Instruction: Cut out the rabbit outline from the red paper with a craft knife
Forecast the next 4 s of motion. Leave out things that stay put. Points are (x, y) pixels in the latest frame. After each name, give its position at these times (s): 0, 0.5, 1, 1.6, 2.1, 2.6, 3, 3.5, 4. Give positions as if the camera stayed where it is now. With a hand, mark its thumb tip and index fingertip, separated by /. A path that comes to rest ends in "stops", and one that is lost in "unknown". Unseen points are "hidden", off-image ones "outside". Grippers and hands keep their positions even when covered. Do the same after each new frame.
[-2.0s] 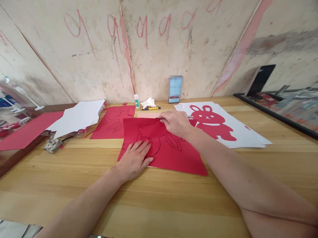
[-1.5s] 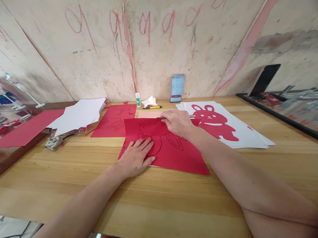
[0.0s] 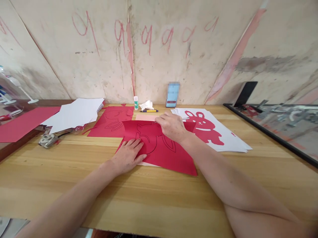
red paper sheet with rabbit outline: (156, 144) (154, 143) (153, 140) (149, 140) stops
silver craft knife: (184, 120) hidden hidden (162, 124) stops
right hand: (163, 122)/(158, 124) (160, 120)/(155, 122) (155, 122)/(153, 123) (148, 133)/(145, 136) stops

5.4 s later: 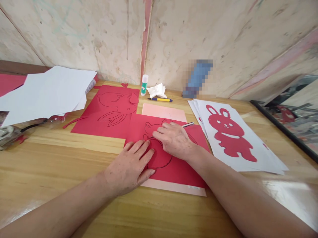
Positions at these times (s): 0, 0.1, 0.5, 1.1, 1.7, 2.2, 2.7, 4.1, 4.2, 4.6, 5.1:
silver craft knife: (184, 126) (184, 126) (186, 128) (189, 129) (191, 134) (194, 137) (192, 137) (195, 147) (195, 147) (196, 148) (198, 150)
right hand: (163, 136)/(157, 139) (163, 136)/(157, 139) (164, 136)/(159, 140) (165, 137)/(159, 139) (165, 139)/(160, 139) (166, 141)/(161, 139) (163, 139)/(160, 139) (165, 144)/(160, 139) (164, 144)/(160, 139) (165, 144)/(161, 139) (168, 145)/(163, 140)

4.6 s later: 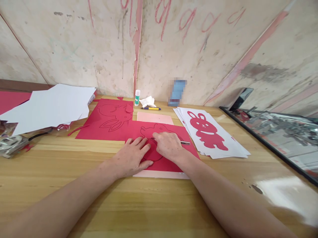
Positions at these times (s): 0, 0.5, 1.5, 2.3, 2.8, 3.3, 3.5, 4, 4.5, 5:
silver craft knife: (182, 142) (184, 144) (185, 147) (186, 149) (187, 151) (188, 151) (188, 148) (187, 152) (189, 156) (190, 159)

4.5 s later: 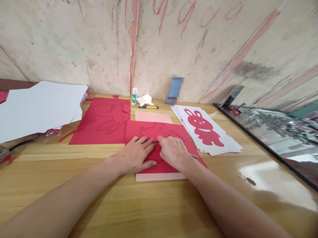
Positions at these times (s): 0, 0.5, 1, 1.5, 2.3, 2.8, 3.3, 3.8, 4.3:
silver craft knife: (192, 155) (193, 158) (195, 159) (196, 161) (161, 146) (161, 146) (162, 146) (162, 146) (177, 157)
right hand: (164, 147)/(160, 143) (164, 148)/(160, 144) (164, 148)/(160, 144) (165, 149)/(161, 145) (166, 150)/(162, 146) (167, 150)/(163, 148) (168, 150)/(163, 146) (165, 148)/(163, 146) (164, 146)/(165, 148)

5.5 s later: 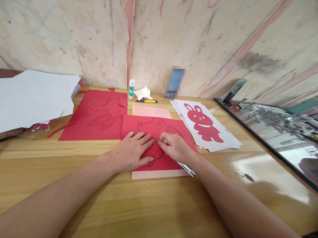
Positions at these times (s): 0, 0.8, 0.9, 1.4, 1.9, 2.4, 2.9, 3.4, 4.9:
silver craft knife: (179, 162) (180, 163) (179, 163) (180, 164) (181, 167) (181, 168) (183, 168) (184, 170) (188, 171)

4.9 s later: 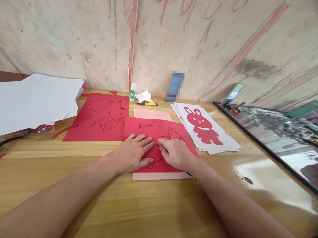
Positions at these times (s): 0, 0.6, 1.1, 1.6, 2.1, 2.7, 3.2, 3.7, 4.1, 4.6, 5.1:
silver craft knife: (188, 173) (190, 174) hidden hidden hidden (191, 173) (190, 172) (187, 168) (186, 167) (187, 169) (189, 172)

